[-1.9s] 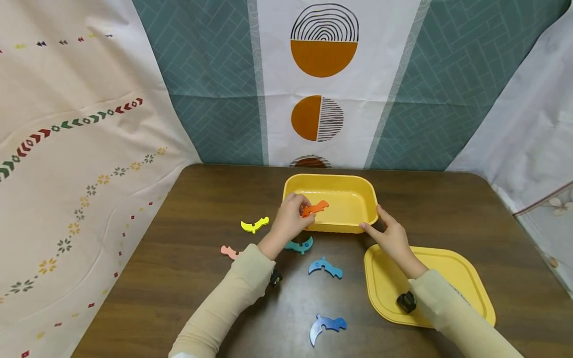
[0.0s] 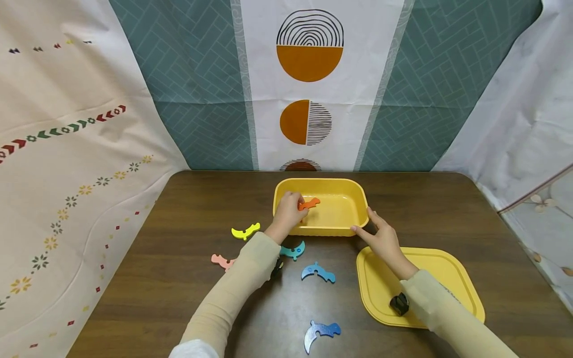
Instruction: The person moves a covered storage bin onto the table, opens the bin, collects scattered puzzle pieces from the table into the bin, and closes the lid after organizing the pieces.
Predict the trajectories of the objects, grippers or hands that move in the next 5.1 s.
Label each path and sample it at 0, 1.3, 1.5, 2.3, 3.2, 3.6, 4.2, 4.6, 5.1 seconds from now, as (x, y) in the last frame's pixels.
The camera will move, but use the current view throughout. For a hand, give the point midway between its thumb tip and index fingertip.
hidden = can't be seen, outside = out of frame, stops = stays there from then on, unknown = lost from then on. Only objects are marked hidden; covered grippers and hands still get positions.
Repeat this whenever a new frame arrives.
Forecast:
orange knife-shaped toy piece: (308, 205) (307, 216) (307, 215) (308, 217) stops
left hand: (303, 209) (301, 217) (301, 218) (305, 217) (307, 204) (305, 201) (315, 207) (323, 218) (322, 235)

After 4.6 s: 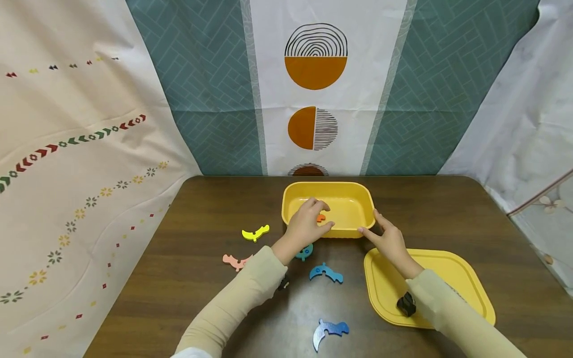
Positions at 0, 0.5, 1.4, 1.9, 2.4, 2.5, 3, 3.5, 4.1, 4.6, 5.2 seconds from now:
light blue knife-shaped toy piece: (327, 271) (327, 271) (327, 271) (327, 271) (329, 272) (329, 272) (330, 273) (330, 273) (329, 272) (329, 268) (331, 260)
left hand: (329, 218) (329, 235) (324, 266) (325, 272) (327, 274) (327, 273) (328, 274) (328, 276) (326, 274) (328, 270) (330, 261)

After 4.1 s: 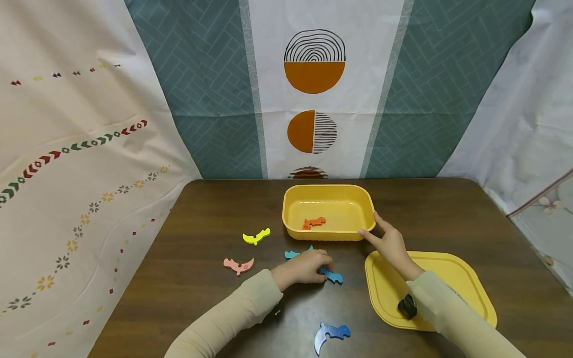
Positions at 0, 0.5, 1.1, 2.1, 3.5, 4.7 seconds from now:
light blue knife-shaped toy piece: (329, 274) (330, 270) (332, 262) (329, 236) (337, 213) (342, 215)
left hand: (326, 277) (329, 272) (330, 263) (327, 238) (334, 216) (340, 217)

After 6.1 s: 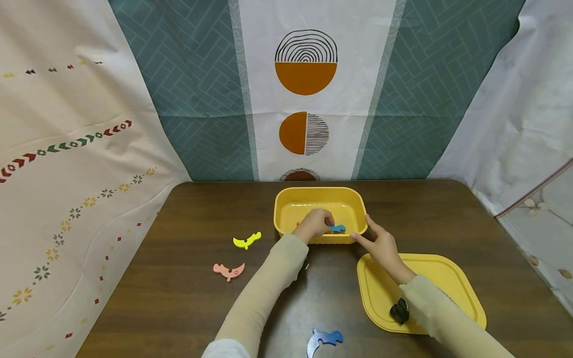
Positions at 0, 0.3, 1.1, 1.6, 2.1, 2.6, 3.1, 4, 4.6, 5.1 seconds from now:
left hand: (331, 230) (331, 231) (331, 231) (330, 223) (329, 216) (330, 218) (328, 227) (331, 269) (333, 297) (331, 317)

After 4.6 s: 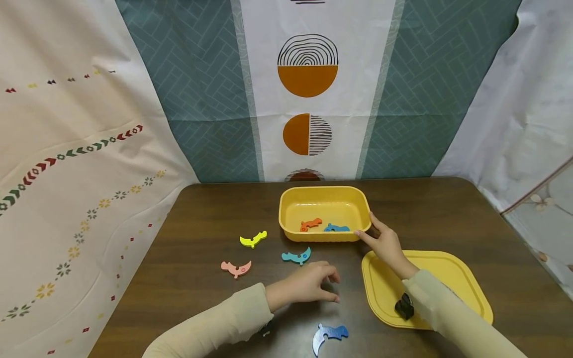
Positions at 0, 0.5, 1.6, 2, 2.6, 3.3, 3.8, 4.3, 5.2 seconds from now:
dark blue knife-shaped toy piece: (328, 332) (328, 332) (330, 331) (330, 332) (329, 331) (330, 321) (328, 312) (326, 301) (327, 276)
left hand: (337, 293) (334, 312) (336, 337) (335, 337) (334, 337) (333, 324) (333, 315) (330, 304) (333, 277)

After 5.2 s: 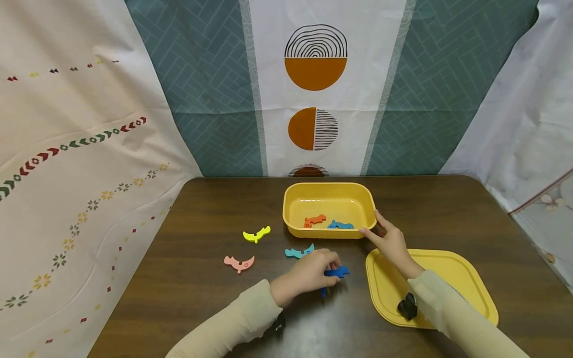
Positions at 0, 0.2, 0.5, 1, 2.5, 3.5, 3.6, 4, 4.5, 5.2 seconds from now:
dark blue knife-shaped toy piece: (331, 273) (330, 268) (328, 259) (328, 249) (315, 212) (311, 206) (311, 206) (310, 207) stops
left hand: (337, 275) (335, 269) (334, 260) (333, 250) (318, 212) (313, 206) (312, 206) (310, 209) stops

